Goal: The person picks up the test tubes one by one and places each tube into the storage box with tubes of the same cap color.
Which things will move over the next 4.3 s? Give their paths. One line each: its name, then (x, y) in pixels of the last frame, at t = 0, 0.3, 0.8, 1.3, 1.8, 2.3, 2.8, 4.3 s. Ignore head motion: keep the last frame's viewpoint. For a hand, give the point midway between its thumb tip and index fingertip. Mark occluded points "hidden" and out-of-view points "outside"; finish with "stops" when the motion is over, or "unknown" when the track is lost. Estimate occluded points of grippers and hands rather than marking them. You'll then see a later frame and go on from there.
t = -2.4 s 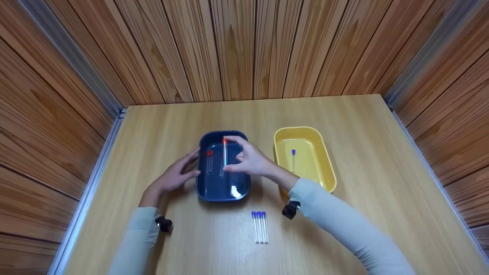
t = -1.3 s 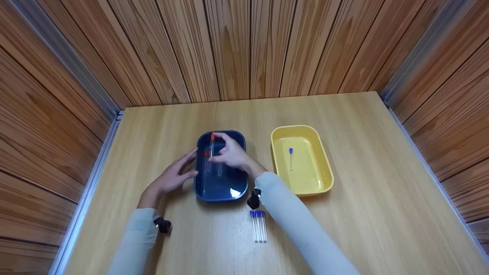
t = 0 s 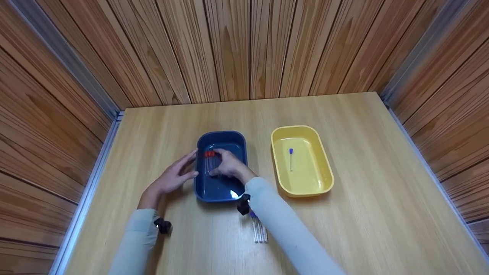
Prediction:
right hand: (215, 161) (215, 159) (215, 154) (216, 155) (220, 159) (233, 156) (249, 150) (311, 142)

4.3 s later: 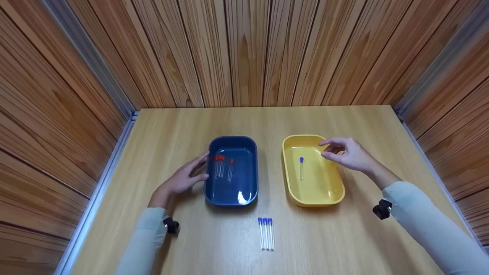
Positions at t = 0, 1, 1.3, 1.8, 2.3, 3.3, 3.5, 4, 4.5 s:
right hand: (323, 152) (336, 158) (337, 162) stops

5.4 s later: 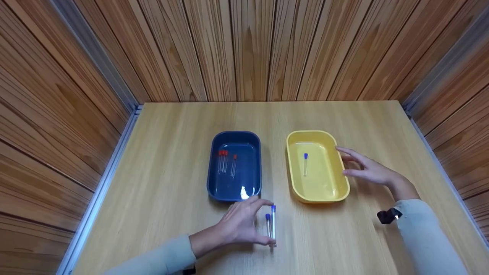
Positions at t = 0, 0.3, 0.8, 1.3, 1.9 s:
purple-capped test tube: (274, 222) (281, 205) (293, 183) (302, 167) (312, 155)
left hand: (279, 223) (288, 204) (298, 183) (305, 167) (315, 156)

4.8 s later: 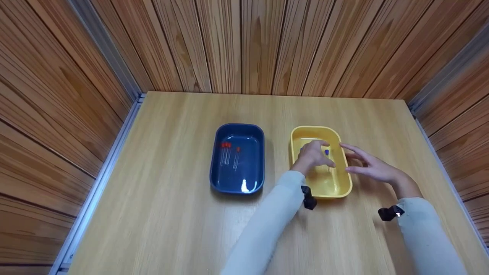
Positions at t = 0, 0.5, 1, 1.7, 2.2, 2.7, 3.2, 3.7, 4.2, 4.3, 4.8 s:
purple-capped test tube: (271, 225) (271, 225) (271, 225) (271, 225) (271, 225) (271, 223) (274, 217) (290, 203) (308, 175) (311, 170) (326, 151)
left hand: (336, 156) (335, 155) (322, 163) (292, 206) (279, 220) (277, 224) (281, 218) (297, 201) (313, 173) (316, 169) (329, 150)

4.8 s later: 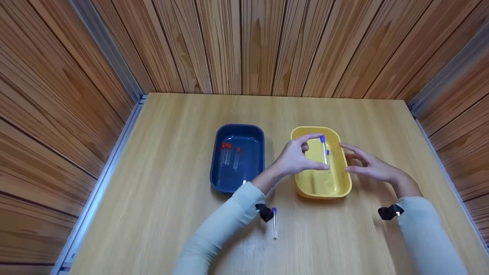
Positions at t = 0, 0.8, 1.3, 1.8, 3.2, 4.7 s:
purple-capped test tube: (325, 150) (328, 139) (329, 147) (331, 153) (326, 164) (326, 164)
left hand: (329, 150) (333, 140) (336, 148) (337, 153) (339, 158) (333, 163)

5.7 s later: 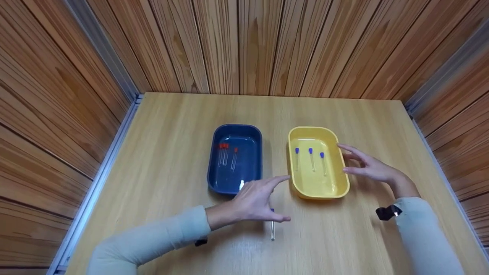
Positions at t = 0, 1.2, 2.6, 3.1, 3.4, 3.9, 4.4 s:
purple-capped test tube: (273, 225) (272, 224) (287, 203) (293, 181) (303, 168) (313, 150) (322, 138)
left hand: (295, 196) (279, 225) (293, 202) (300, 179) (309, 167) (318, 149) (328, 138)

